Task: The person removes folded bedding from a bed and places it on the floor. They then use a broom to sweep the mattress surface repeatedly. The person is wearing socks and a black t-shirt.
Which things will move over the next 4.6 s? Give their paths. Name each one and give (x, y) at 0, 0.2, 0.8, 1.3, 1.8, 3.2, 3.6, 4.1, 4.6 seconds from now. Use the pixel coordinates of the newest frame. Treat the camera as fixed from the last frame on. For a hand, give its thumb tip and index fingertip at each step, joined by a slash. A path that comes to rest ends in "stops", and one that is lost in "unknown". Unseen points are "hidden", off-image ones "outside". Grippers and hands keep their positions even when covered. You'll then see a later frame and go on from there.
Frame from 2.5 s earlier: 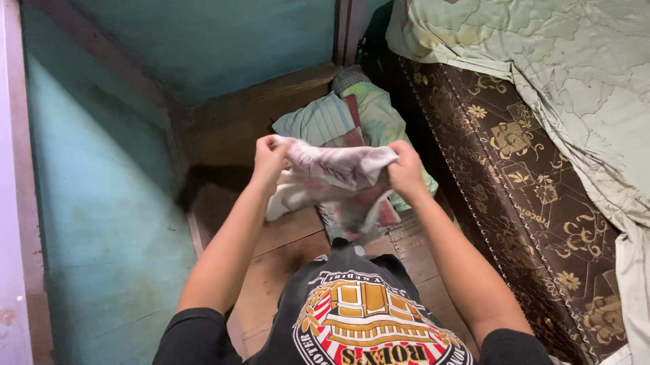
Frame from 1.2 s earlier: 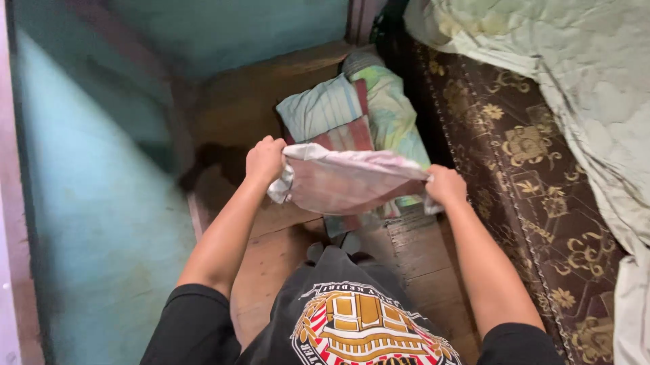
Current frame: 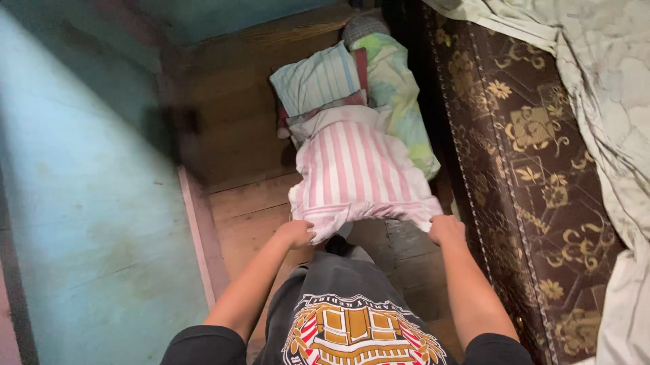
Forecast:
pale green patterned bed sheet: (604, 91) (604, 91) (604, 91) (604, 91) (604, 91) outside outside outside outside
left hand: (314, 231)/(314, 225) (316, 238)/(315, 228) (350, 298)/(346, 289) (445, 333)/(436, 324) outside outside outside outside outside
right hand: (432, 227)/(429, 224) (418, 245)/(418, 239) (440, 360)/(440, 353) outside outside outside outside outside outside

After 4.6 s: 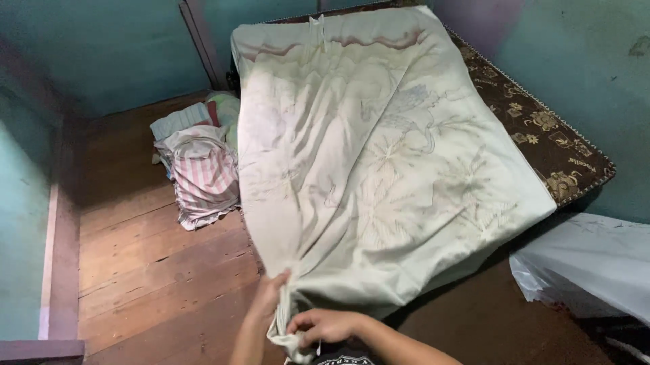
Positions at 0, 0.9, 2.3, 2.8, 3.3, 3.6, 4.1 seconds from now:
pale green patterned bed sheet: (371, 162) (333, 182) (188, 157) (79, 81) (148, 100) (179, 70) (201, 136)
left hand: (290, 272)/(295, 267) outside (87, 128)/(84, 123) outside (48, 62)/(45, 58) (28, 118)/(39, 127) outside
right hand: (303, 345)/(290, 336) (273, 176)/(289, 187) unknown

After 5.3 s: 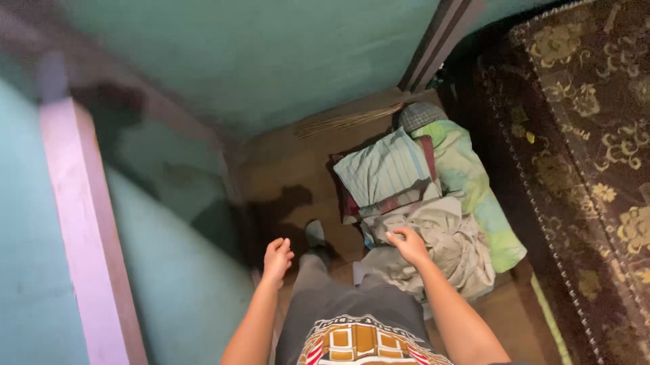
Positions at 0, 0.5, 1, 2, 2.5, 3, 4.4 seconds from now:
stick broom with pink band: (350, 120) (350, 120) (350, 120) (358, 164) (388, 264) (537, 348) outside
left hand: (287, 237)/(281, 237) (296, 167)/(291, 156) (328, 136)/(324, 116) (320, 161)/(311, 162) (353, 231)/(361, 221) outside/(448, 350) outside
right hand: (385, 234)/(393, 233) (354, 196)/(355, 196) (343, 173)/(345, 168) (385, 201)/(399, 175) (433, 355)/(438, 346) outside outside

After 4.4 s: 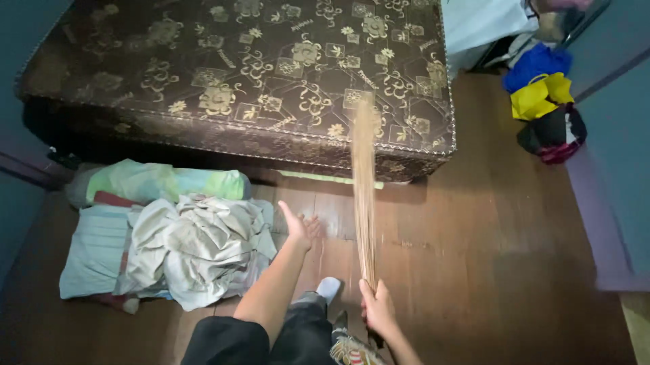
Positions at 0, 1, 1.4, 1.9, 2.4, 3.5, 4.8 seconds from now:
stick broom with pink band: (365, 208) (491, 138) (468, 108) (472, 68) (412, 26) (439, 85) (443, 128)
left hand: (281, 201)/(307, 209) (396, 160)/(395, 167) (397, 137)/(401, 146) (411, 131)/(401, 142) (404, 112)/(386, 121) (401, 142)/(390, 147) (420, 138)/(400, 147)
right hand: (359, 278)/(363, 287) (497, 195)/(498, 190) (508, 164)/(501, 160) (496, 103)/(494, 98) (432, 54)/(428, 42) (458, 105)/(448, 93) (463, 132)/(448, 127)

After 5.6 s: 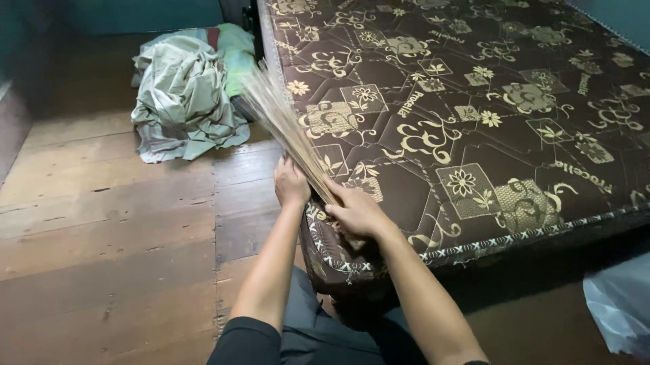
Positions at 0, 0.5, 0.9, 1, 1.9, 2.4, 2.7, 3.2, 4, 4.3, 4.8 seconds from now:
stick broom with pink band: (300, 152) (403, 145) (340, 153) (379, 164) (463, 148) outside (473, 129) outside (646, 110) outside outside
left hand: (295, 166)/(296, 158) (307, 161)/(302, 142) (303, 163)/(302, 150) (305, 163)/(304, 150) (460, 188)/(445, 160) (461, 188)/(446, 160) (459, 186)/(445, 159) (458, 188)/(445, 161) (537, 175)/(511, 147) stops
right hand: (328, 207)/(326, 177) (384, 196)/(396, 168) (377, 228)/(373, 194) (409, 234)/(407, 203) (504, 242)/(510, 228) (637, 260)/outside (519, 232)/(511, 202) outside outside outside outside

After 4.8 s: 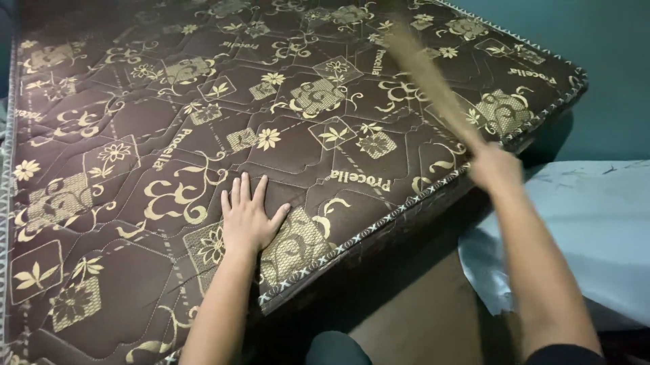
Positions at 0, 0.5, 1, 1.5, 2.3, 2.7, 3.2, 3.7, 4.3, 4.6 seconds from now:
stick broom with pink band: (442, 96) (460, 115) (382, 122) (358, 88) (498, 71) (307, 61) (459, 27) (337, 37) (579, 90) (554, 98)
left hand: (289, 204)/(264, 176) (295, 201)/(268, 174) (291, 203)/(265, 177) (287, 204)/(262, 177) (292, 166)/(273, 153) (340, 121)/(311, 109) (336, 122)/(309, 109) (336, 119)/(308, 105) (338, 121)/(308, 107) (372, 115)/(355, 95)
right hand: (485, 163)/(468, 133) (466, 181)/(466, 176) (442, 193)/(425, 166) (390, 172)/(384, 139) (479, 127)/(486, 112) (373, 93)/(353, 84) (472, 70)/(477, 66) (402, 70)/(384, 58) (601, 142)/(602, 125) (564, 180)/(568, 162)

